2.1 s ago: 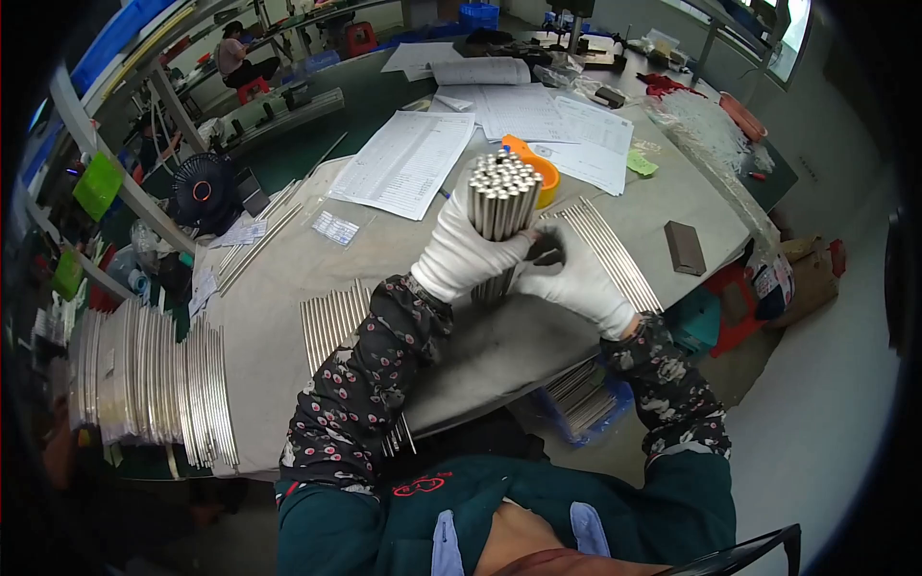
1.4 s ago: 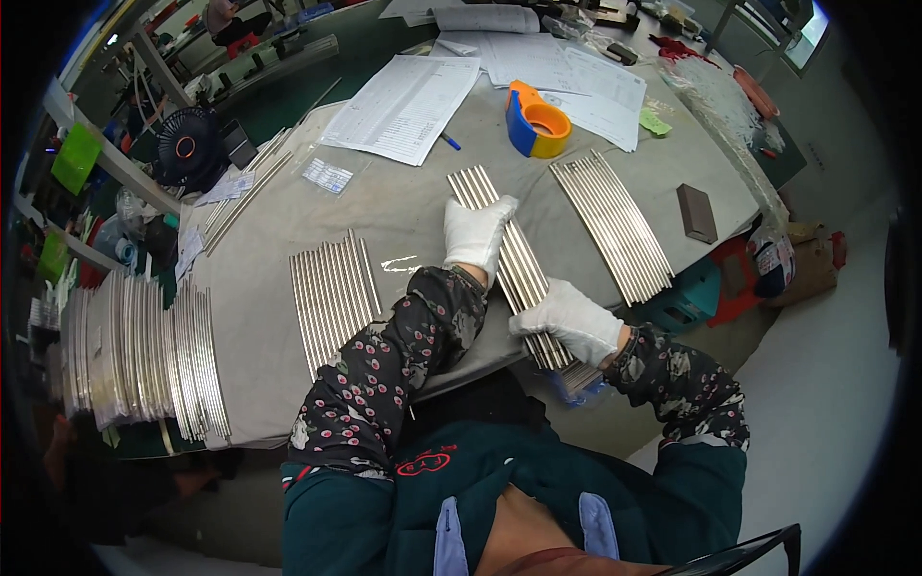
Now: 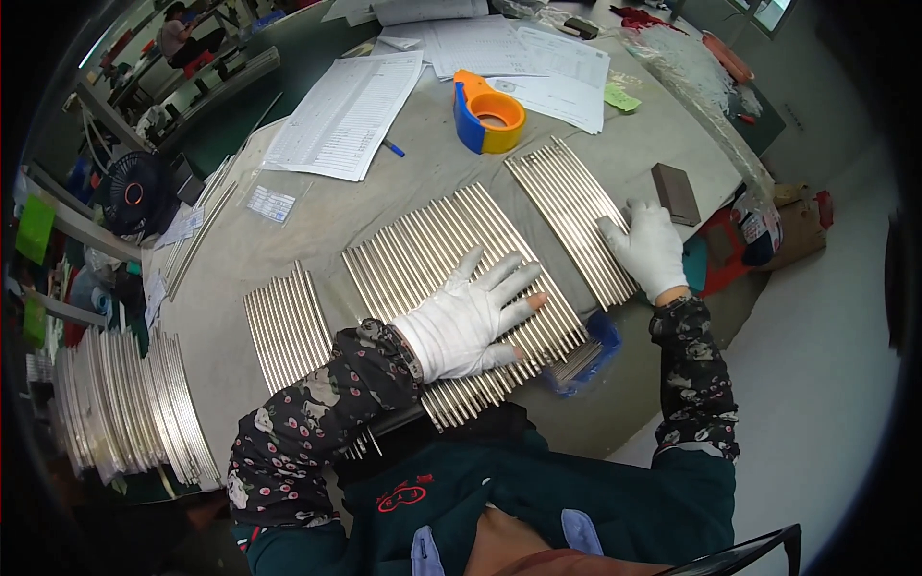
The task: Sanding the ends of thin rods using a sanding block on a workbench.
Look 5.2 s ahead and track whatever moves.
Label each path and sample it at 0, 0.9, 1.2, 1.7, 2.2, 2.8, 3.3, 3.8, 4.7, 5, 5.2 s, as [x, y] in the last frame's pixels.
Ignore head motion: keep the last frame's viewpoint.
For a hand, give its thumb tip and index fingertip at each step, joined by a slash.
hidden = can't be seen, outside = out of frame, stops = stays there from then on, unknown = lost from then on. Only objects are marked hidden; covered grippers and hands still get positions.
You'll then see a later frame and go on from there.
large bundle of metal rods: [464, 302] [449, 299] [449, 299] [449, 299] [449, 299] [449, 299] [469, 290] [526, 272] [544, 282] stops
small bundle of metal rods: [573, 222] [566, 245] [581, 254] [599, 145] [564, 216] [560, 236] [577, 230] [602, 234] hidden hidden hidden
left hand: [517, 360]/[541, 293] [568, 290]/[596, 263] [592, 284]/[610, 270] [642, 164]/[616, 141] [472, 148]/[479, 128] [574, 282]/[579, 228] [562, 307]/[558, 231] [555, 264]/[562, 202] [508, 189]/[515, 146] [494, 204]/[508, 164] [504, 221]/[521, 177]
right hand: [604, 223]/[630, 213] [595, 292]/[605, 297] [653, 265]/[602, 311] [549, 245]/[564, 201] [595, 286]/[597, 268] [577, 257]/[587, 221] [625, 247]/[626, 200] [753, 526]/[787, 481] [642, 275]/[628, 239] [655, 270]/[649, 241] [659, 294]/[659, 258]

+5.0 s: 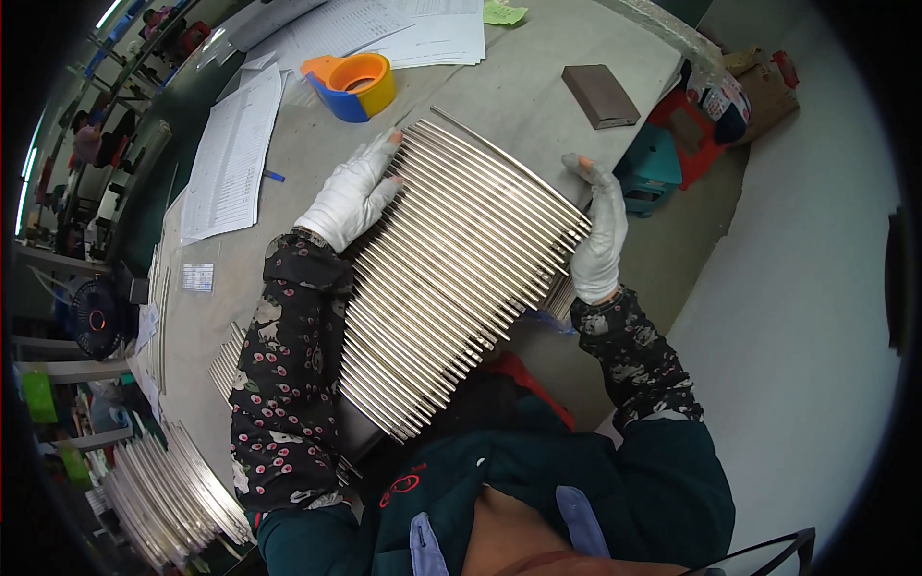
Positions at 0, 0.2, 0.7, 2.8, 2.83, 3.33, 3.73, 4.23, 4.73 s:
large bundle of metal rods: [447, 266] [442, 267] [428, 271] [407, 276] [412, 273] [416, 269] [424, 270] stops
thin metal rod: hidden hidden hidden hidden hidden hidden [383, 313] [374, 302] [379, 287]
left hand: [399, 183]/[399, 136] [412, 199]/[415, 144] [438, 224]/[428, 162] [446, 430]/[416, 353] [445, 430]/[415, 355] [418, 398]/[389, 326] [316, 260]/[308, 236] [308, 251]/[303, 239] [287, 253]/[286, 256]
right hand: [598, 195]/[584, 161] [609, 223]/[600, 178] [567, 225]/[570, 185] outside outside [480, 383]/[441, 358] [471, 377]/[438, 359] [465, 386]/[439, 366] [470, 342]/[459, 330]

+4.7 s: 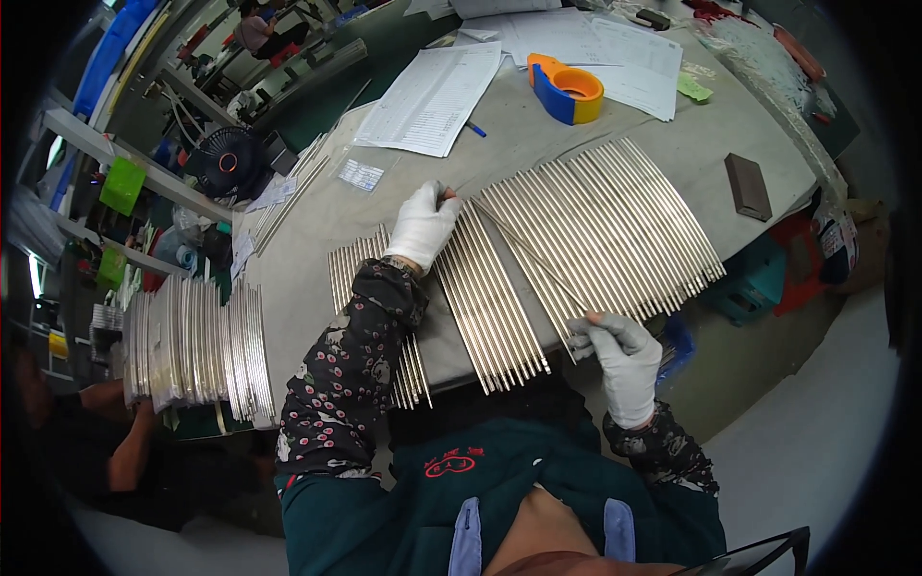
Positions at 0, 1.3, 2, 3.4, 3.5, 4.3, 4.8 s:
brown sanding block: [748, 187] [736, 169] [540, 230] [578, 228] [599, 228] [564, 239] [545, 181]
large bundle of metal rods: [576, 256] [576, 256] [576, 256] [576, 256] [576, 256] [560, 262] [556, 260]
thin metal rod: [530, 256] [522, 293] [534, 296] [540, 294] [537, 281] hidden hidden
left hand: [453, 197]/[449, 199] [467, 205]/[477, 226] [485, 206]/[492, 227] [494, 203]/[495, 223] [499, 194]/[495, 212] [553, 389]/[574, 317] [555, 395]/[577, 318]
right hand: [586, 333]/[581, 319] [723, 172]/[750, 158] [540, 262]/[544, 208] [575, 257]/[583, 210] [595, 256]/[607, 207] [571, 270]/[574, 221] [546, 205]/[547, 172]

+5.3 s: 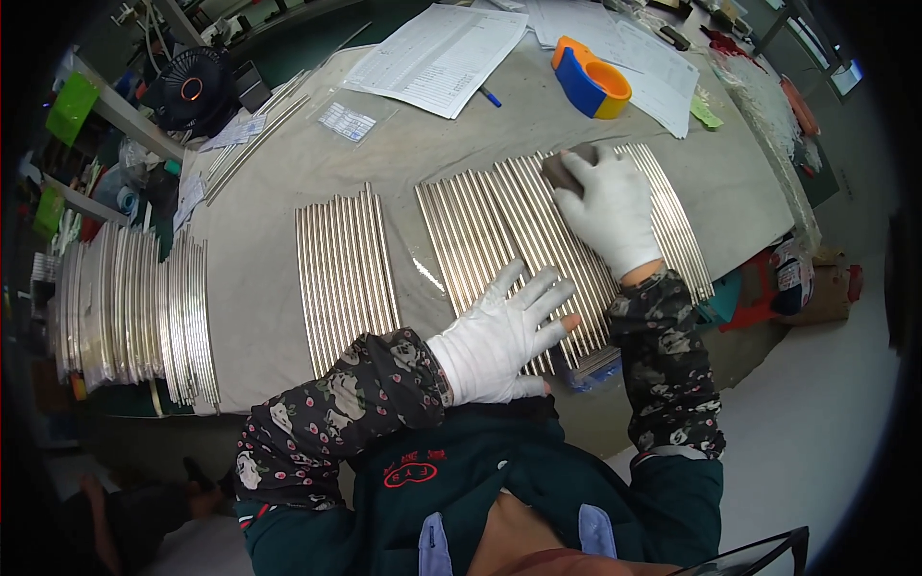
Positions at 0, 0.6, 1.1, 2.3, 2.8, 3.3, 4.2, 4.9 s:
brown sanding block: [573, 170] [634, 211] [694, 224] [737, 229] stops
large bundle of metal rods: [555, 252] [545, 249] [549, 253] [551, 248] [551, 247] [549, 248] [570, 235] [530, 243]
left hand: [543, 392]/[573, 317] [577, 359]/[599, 303] [540, 396]/[570, 334] [523, 399]/[513, 304] [524, 391]/[549, 319] [534, 395]/[558, 325] [534, 398]/[551, 315] [222, 341]/[190, 315]
right hand: [565, 191]/[571, 157] [627, 232]/[641, 189] [684, 232]/[699, 204] [654, 265]/[684, 220] [575, 357]/[595, 272] [580, 359]/[597, 275] [608, 347]/[616, 265] [645, 290]/[662, 254]

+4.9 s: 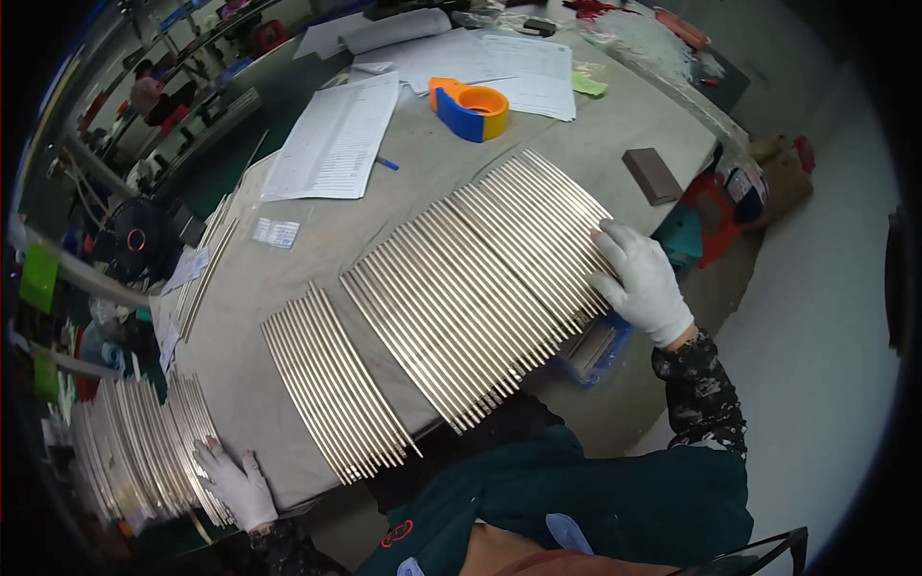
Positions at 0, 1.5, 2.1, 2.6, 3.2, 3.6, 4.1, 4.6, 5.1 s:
brown sanding block: [653, 176] [659, 172] [702, 256] [714, 245] [672, 271] [711, 249] [713, 248] [698, 261] [699, 261]
left hand: [241, 455]/[204, 440] [587, 231]/[601, 210] [634, 251]/[627, 240] stops
right hand: [596, 276]/[598, 237] [635, 179]/[659, 156] [678, 279]/[697, 246] [697, 269]/[711, 235] [666, 297]/[670, 255] [695, 277]/[707, 245] [695, 276]/[709, 241] [681, 292]/[694, 260] [678, 296]/[693, 261]

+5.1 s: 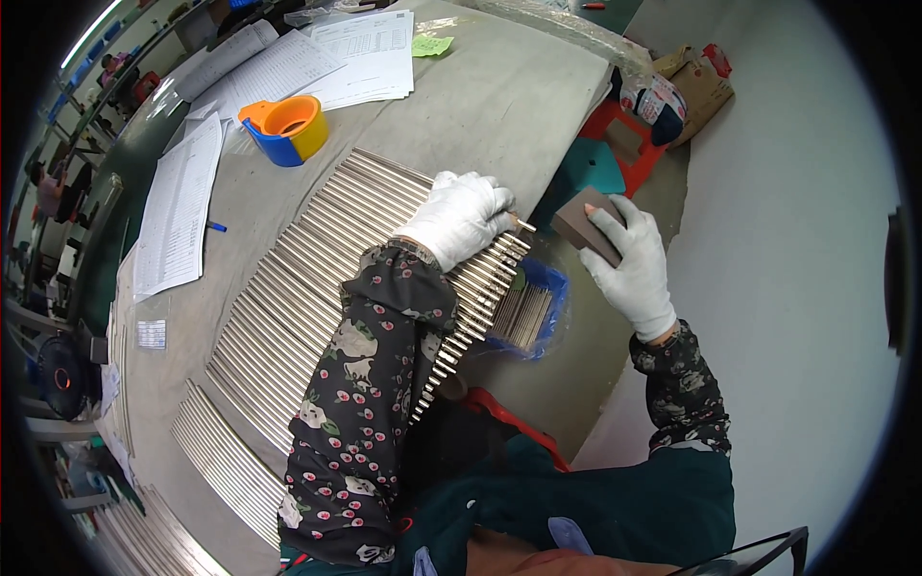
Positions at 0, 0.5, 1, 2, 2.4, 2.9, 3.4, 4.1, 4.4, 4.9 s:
brown sanding block: [588, 223] [584, 203] [577, 216] [599, 261] [592, 260] [584, 259] [566, 216] [558, 227] [546, 245] [551, 234]
thin metal rod: [447, 184] [440, 185] [441, 186] [437, 140] [422, 127] stops
left hand: [512, 225]/[503, 217] [504, 227]/[500, 218] [507, 228]/[501, 223] [479, 171]/[486, 167] [468, 212]/[471, 198] [490, 237]/[489, 224] [500, 221]/[490, 216] [507, 219]/[496, 214] stops
right hand: [581, 262]/[587, 215] [571, 252]/[571, 205] [574, 244]/[579, 207] [597, 284]/[607, 249] unknown

